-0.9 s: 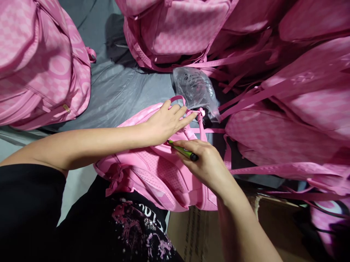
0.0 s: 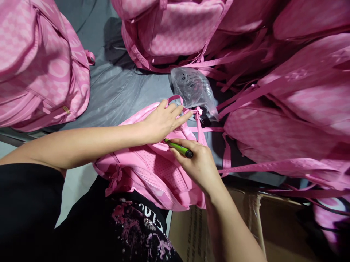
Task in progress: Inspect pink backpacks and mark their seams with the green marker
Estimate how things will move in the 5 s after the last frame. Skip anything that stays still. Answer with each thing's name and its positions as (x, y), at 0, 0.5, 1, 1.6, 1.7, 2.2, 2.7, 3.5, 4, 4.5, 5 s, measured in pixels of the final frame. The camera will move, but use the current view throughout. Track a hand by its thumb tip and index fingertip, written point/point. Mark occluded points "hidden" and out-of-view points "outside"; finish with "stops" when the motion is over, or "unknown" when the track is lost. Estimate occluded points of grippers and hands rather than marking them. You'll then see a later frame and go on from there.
green marker: (179, 148) (171, 149) (168, 145) (169, 145) (169, 146) (165, 143) (161, 141) (164, 143) (161, 141) (253, 137) (243, 131)
pink checkered backpack: (159, 164) (162, 172) (165, 174) (167, 173) (168, 172) (166, 171) (162, 167) (160, 167) (158, 165) stops
left hand: (174, 128)/(193, 112) (150, 136)/(182, 101) (147, 128)/(175, 103) (144, 127)/(175, 102) (143, 126)/(174, 101) (144, 126)/(168, 98) (145, 125)/(167, 99) (146, 124)/(166, 100) stops
right hand: (174, 149)/(169, 142) (163, 149)/(162, 139) (162, 145)/(160, 136) (162, 144)/(160, 136) (163, 145)/(161, 136) (159, 142)/(158, 135) (157, 140)/(155, 134) (157, 141)/(155, 133) (157, 139)/(155, 133) (241, 124)/(245, 108) (197, 124)/(203, 123)

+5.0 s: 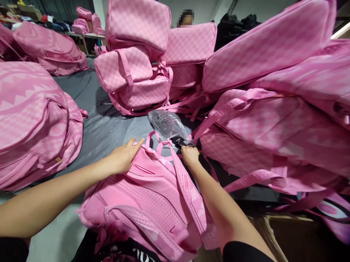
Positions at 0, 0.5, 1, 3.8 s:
green marker: (201, 157) (197, 153) (151, 173) hidden
pink checkered backpack: (145, 200) (129, 221) (115, 250) outside
small black tag: hidden (179, 147) (140, 172) hidden
left hand: (128, 160)/(143, 140) (131, 163)/(143, 140) (128, 178)/(123, 148) (237, 55)/(258, 23)
right hand: (177, 153)/(182, 151) (186, 150)/(185, 148) (150, 176)/(146, 174) unknown

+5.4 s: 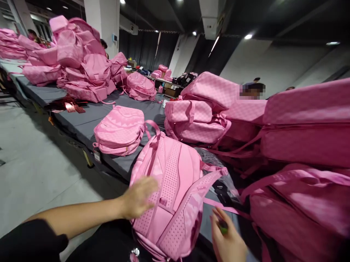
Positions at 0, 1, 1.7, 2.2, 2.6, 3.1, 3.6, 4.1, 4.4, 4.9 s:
green marker: (222, 225) hidden (198, 235) (198, 232) (198, 232) (200, 201) (193, 184) (188, 171) (186, 174) (200, 185)
pink checkered backpack: (170, 193) (167, 190) (164, 201) (172, 193) (176, 192) (184, 190) (190, 185) (173, 186) (166, 183) (165, 181)
left hand: (152, 206)/(157, 188) (213, 203)/(211, 193) (194, 203)/(187, 189) (197, 198)/(190, 182) (198, 186)/(186, 176) (188, 189)/(185, 180) (189, 179)/(190, 170) (183, 151)/(175, 151) stops

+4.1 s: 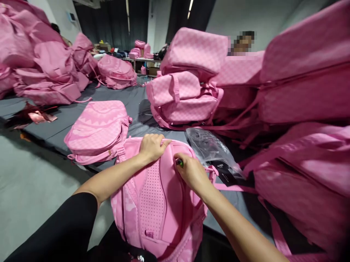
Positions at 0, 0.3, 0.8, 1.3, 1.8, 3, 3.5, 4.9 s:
green marker: (180, 162) (178, 167) (196, 179) (226, 202) (227, 224) (211, 208) (208, 206) (205, 247)
pink checkered backpack: (159, 198) (155, 194) (154, 195) (155, 189) (155, 179) (153, 179) (151, 180) (173, 253)
left hand: (170, 141)/(162, 142) (170, 142)/(161, 143) (169, 141)/(160, 142) (184, 190)/(183, 176) (185, 200)/(179, 192) (185, 198)/(183, 190) (185, 197)/(183, 188) (188, 196)/(194, 186)
right hand: (178, 164)/(172, 160) (181, 166)/(178, 167) (175, 147)/(174, 149) (231, 192)/(219, 186) (208, 206)/(209, 208) (195, 195)/(197, 196) (193, 195)/(196, 195) (189, 227)/(188, 220)

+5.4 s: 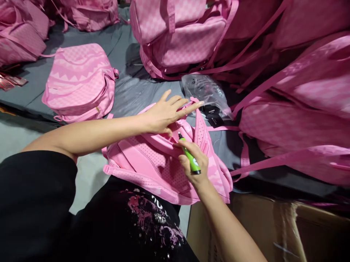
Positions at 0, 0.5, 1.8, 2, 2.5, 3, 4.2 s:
green marker: (190, 155) (190, 145) (179, 139) (178, 138) (180, 140) (180, 141) (164, 134)
pink checkered backpack: (167, 159) (163, 155) (160, 152) (160, 152) (160, 153) (164, 153) (169, 155)
left hand: (172, 131)/(197, 105) (174, 125)/(197, 109) (173, 125)/(191, 106) (172, 124)/(192, 105) (170, 123)/(189, 106) (154, 127)/(181, 99) (148, 121)/(169, 100)
right hand: (177, 155)/(177, 143) (181, 147)/(177, 138) (175, 138)/(171, 134) (174, 138)/(170, 133) (173, 137)/(170, 133) (172, 139)/(170, 134) (159, 132)/(155, 125)

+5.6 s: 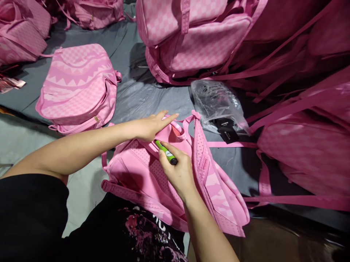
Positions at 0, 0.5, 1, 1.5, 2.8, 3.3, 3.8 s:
green marker: (166, 152) (232, 168) (262, 149) (282, 136) (173, 151) (154, 141) (211, 181)
pink checkered backpack: (172, 180) (165, 178) (164, 167) (164, 180) (159, 185) (148, 171) (154, 177)
left hand: (152, 137)/(178, 115) (154, 133)/(176, 114) (154, 130)/(174, 114) (159, 138)/(178, 115) (150, 151)/(149, 126) (144, 155)/(147, 125) (143, 157)/(146, 140)
right hand: (162, 149)/(158, 141) (213, 149)/(204, 142) (224, 138)/(231, 135) (266, 131)/(255, 131) (174, 152)/(168, 154) (152, 142)/(149, 144) (203, 193)/(196, 193)

